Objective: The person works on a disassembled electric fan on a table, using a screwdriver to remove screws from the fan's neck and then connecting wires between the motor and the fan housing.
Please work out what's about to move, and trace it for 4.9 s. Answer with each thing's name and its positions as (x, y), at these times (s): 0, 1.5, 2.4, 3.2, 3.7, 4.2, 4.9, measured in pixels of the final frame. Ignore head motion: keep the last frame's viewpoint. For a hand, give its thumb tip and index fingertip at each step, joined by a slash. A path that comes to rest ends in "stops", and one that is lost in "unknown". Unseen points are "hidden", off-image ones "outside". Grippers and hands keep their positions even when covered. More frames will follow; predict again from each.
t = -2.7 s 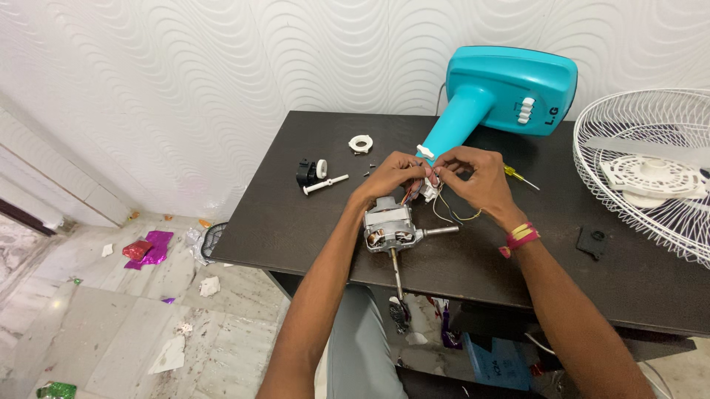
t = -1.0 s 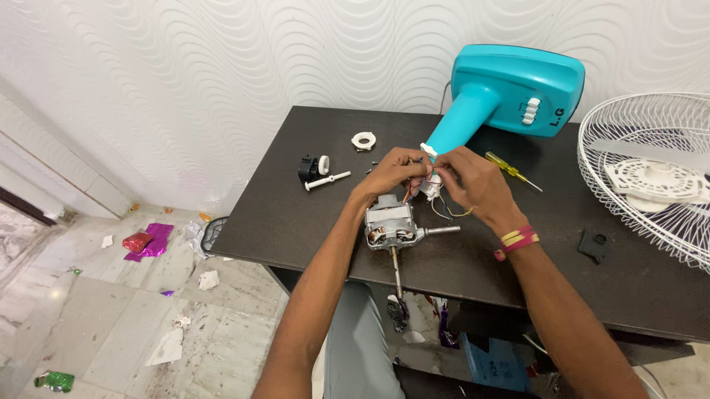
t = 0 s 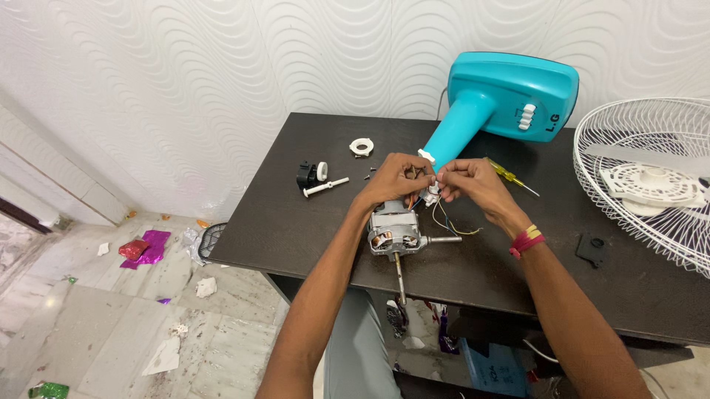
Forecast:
right hand: (441, 176)/(439, 182) (440, 171)/(441, 181) (435, 179)/(437, 173) (436, 179)/(435, 171) (439, 172)/(436, 162) (439, 170)/(439, 183) (436, 172)/(434, 176)

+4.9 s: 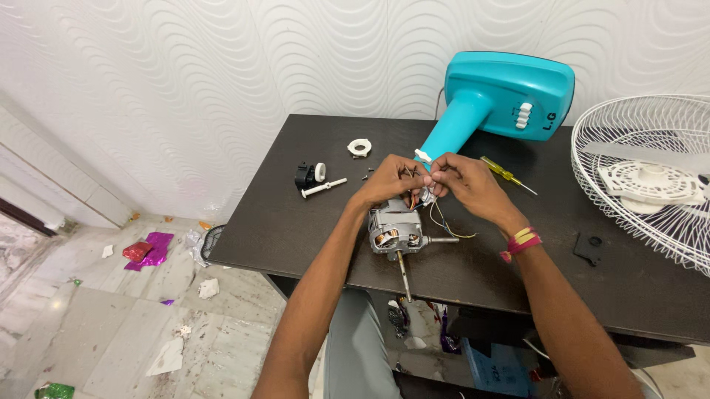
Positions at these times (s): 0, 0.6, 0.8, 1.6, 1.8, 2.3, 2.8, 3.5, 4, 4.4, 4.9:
left hand: (430, 180)/(428, 185) (428, 178)/(429, 175) (426, 174)/(425, 171) (423, 174)/(422, 171) (424, 175)/(422, 172) (426, 177)/(424, 175) (427, 179)/(428, 174) (428, 179)/(428, 176) (429, 176)/(430, 172) (425, 173)/(428, 167) (424, 176)/(426, 173)
right hand: (434, 172)/(432, 177) (437, 168)/(438, 176) (441, 164)/(442, 172) (444, 172)/(442, 179) (446, 165)/(448, 173) (453, 157)/(447, 166) (444, 238)/(463, 229) (463, 192)/(462, 191) (441, 171)/(441, 159) (436, 175)/(454, 169) (430, 183)/(447, 174)

